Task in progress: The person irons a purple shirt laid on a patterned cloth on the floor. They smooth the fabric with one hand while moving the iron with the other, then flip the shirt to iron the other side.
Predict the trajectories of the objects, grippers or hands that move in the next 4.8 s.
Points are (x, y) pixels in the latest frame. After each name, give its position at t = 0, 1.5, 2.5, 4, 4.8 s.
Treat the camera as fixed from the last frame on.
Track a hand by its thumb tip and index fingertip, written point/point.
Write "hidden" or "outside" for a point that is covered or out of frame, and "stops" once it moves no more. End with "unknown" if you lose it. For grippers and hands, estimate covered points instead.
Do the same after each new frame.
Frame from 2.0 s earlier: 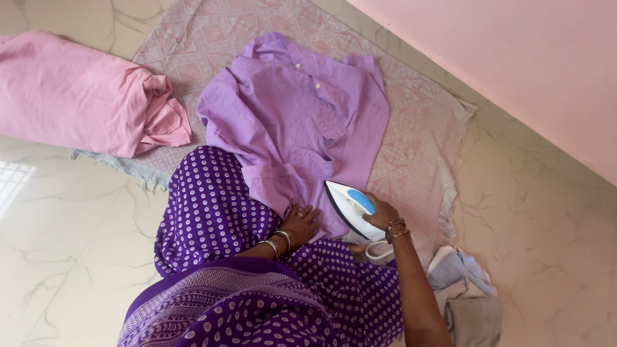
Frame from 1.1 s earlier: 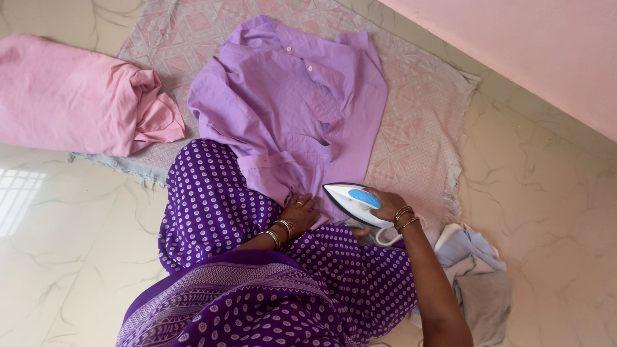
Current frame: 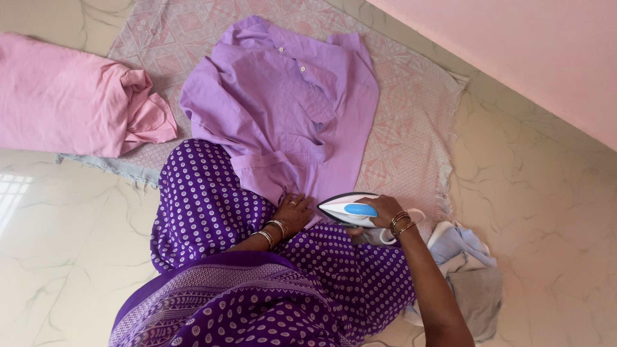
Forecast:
white and blue clothes iron: (353, 209) (353, 206) (340, 189) (348, 183) (348, 178)
right hand: (368, 215)/(356, 203) (367, 213)/(361, 192) (353, 196)/(354, 177) (357, 191)/(364, 174) (358, 184)/(364, 172)

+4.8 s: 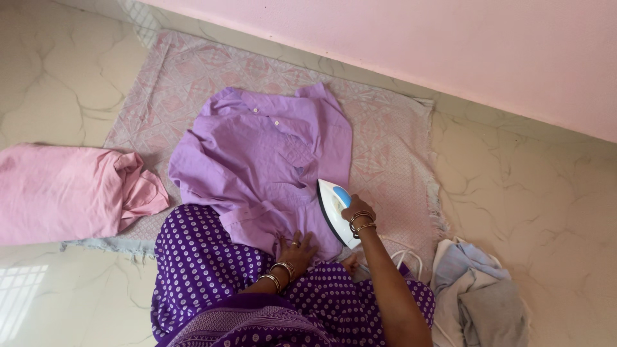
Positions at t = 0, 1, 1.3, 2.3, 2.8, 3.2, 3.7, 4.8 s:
white and blue clothes iron: (337, 210) (337, 206) (337, 205) (335, 198) (335, 195) (334, 193) (331, 192) (329, 186)
left hand: (312, 261)/(318, 248) (304, 253)/(307, 225) (301, 253)/(308, 224) (296, 249)/(307, 222) (293, 250)/(305, 223) (295, 241)/(306, 223) (307, 246)/(305, 219) (306, 243)/(304, 218)
right hand: (348, 214)/(352, 201) (346, 209)/(351, 199) (346, 207)/(351, 196) (343, 202)/(350, 191) (342, 200)/(349, 189) (341, 199)/(348, 185) (339, 198)/(345, 184) (333, 192)/(343, 181)

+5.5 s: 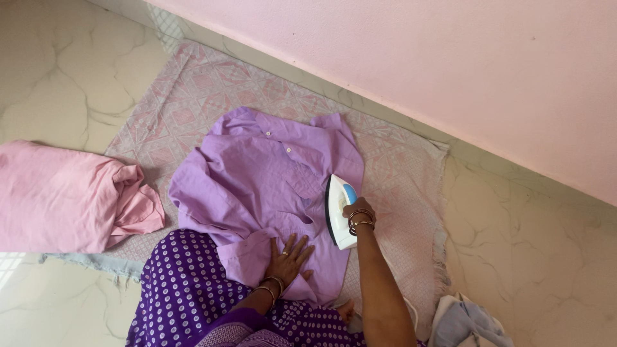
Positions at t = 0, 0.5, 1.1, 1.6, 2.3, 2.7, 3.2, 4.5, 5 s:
white and blue clothes iron: (342, 209) (345, 202) (349, 188) (360, 179) (367, 262) (367, 295) (399, 281) (423, 284) (430, 296)
left hand: (312, 272)/(313, 245) (312, 271)/(312, 244) (313, 271)/(313, 244) (311, 272)/(311, 247) (307, 277)/(311, 252) (296, 274)/(308, 255) (291, 274)/(302, 260) (289, 266)/(296, 257) (295, 243)/(300, 234)
right hand: (346, 215)/(356, 208) (347, 207)/(355, 202) (351, 194)/(357, 192) (363, 190)/(372, 179) (368, 266)/(376, 246) (371, 289)/(371, 268) (400, 277)/(401, 264) (392, 274)/(426, 285) (348, 295)/(360, 285)

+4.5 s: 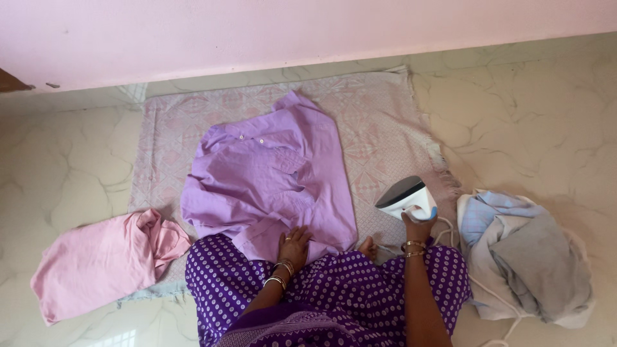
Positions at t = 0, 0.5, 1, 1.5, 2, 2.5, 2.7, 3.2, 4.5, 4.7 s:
white and blue clothes iron: (408, 200) (419, 205) stops
purple button-up shirt: (272, 181) (272, 181) (268, 185) (264, 193) (261, 206) (286, 188) (290, 182) (312, 198) (332, 123) (321, 136)
left hand: (306, 245)/(310, 235) (301, 223)/(302, 214) (305, 198)/(301, 194) (266, 189)/(269, 192) (286, 176)/(289, 177) (310, 134)/(314, 129) (362, 127)/(362, 120) (334, 146)/(310, 105) (316, 49)/(315, 46) (288, 13)/(300, 17)
right hand: (399, 208)/(438, 202) (367, 245)/(377, 232) (366, 244)/(370, 232) (348, 239)/(351, 226) (334, 241)/(338, 223) (351, 203)/(358, 179) (355, 182)/(383, 131) (365, 126)/(364, 110) (397, 48)/outside (350, 217)/(344, 189)

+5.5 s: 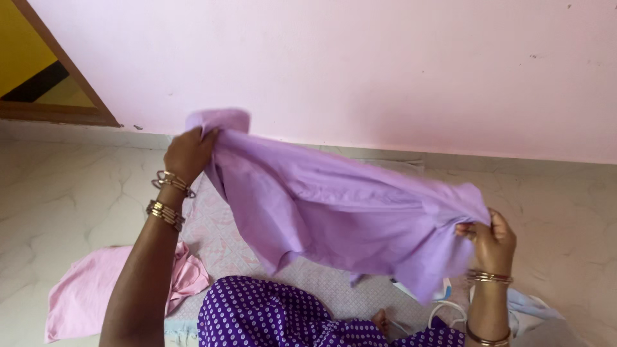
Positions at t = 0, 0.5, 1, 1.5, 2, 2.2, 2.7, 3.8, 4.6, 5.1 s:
white and blue clothes iron: (436, 290) (436, 290) (436, 290) (436, 290) (436, 290) (436, 290) (436, 290) (422, 277) (417, 271) (429, 279)
purple button-up shirt: (337, 207) (331, 187) (332, 210) (329, 229) (325, 231) (317, 231) (321, 238) (323, 238) (313, 237) (310, 236)
left hand: (217, 128)/(207, 141) (201, 96)/(203, 108) (203, 193)/(207, 190) (284, 283)/(271, 265) (248, 278)/(249, 275) (214, 303)/(214, 304) (274, 302)/(274, 287) (250, 232)/(250, 231) (304, 273)/(305, 259) (374, 306)/(375, 293)
right hand: (475, 219)/(472, 211) (476, 128)/(484, 115) (455, 268)/(460, 254) (382, 318)/(382, 309) (388, 329)/(396, 313) (391, 331)/(400, 332) (377, 307)/(376, 301) (433, 301)/(444, 288) (423, 295)/(433, 293) (438, 298)/(446, 292)

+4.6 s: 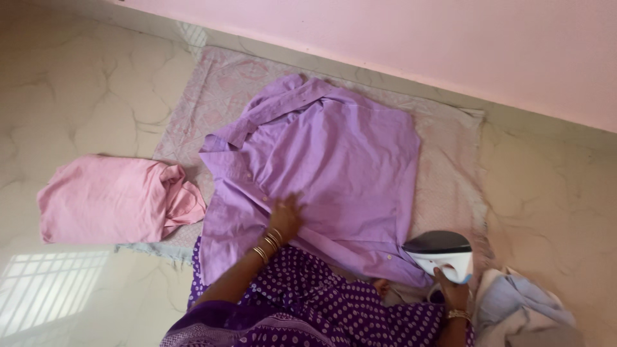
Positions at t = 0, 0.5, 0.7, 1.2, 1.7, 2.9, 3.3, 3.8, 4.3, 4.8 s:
white and blue clothes iron: (441, 256) (447, 262) (465, 264) (483, 269) (470, 268) (311, 223) (311, 221) (298, 209) (295, 167) (325, 167)
purple button-up shirt: (316, 181) (312, 180) (311, 181) (318, 183) (324, 188) (303, 181) (292, 184) (293, 175) (294, 181) (301, 179)
left hand: (302, 220)/(304, 204) (374, 264)/(377, 249) (384, 256)/(392, 240) (420, 285)/(428, 277) (293, 231)/(290, 224) (209, 206)/(198, 197) (225, 180)/(220, 169) (269, 186)/(265, 177) (242, 147)/(235, 145) (292, 188)/(288, 172)
right hand: (430, 261)/(442, 258) (446, 266)/(456, 260) (456, 270)/(467, 265) (465, 271)/(483, 270) (463, 267)/(477, 255) (329, 215)/(340, 198) (328, 215)/(336, 192) (320, 206)/(323, 183) (321, 171)/(327, 151) (339, 171)/(350, 152)

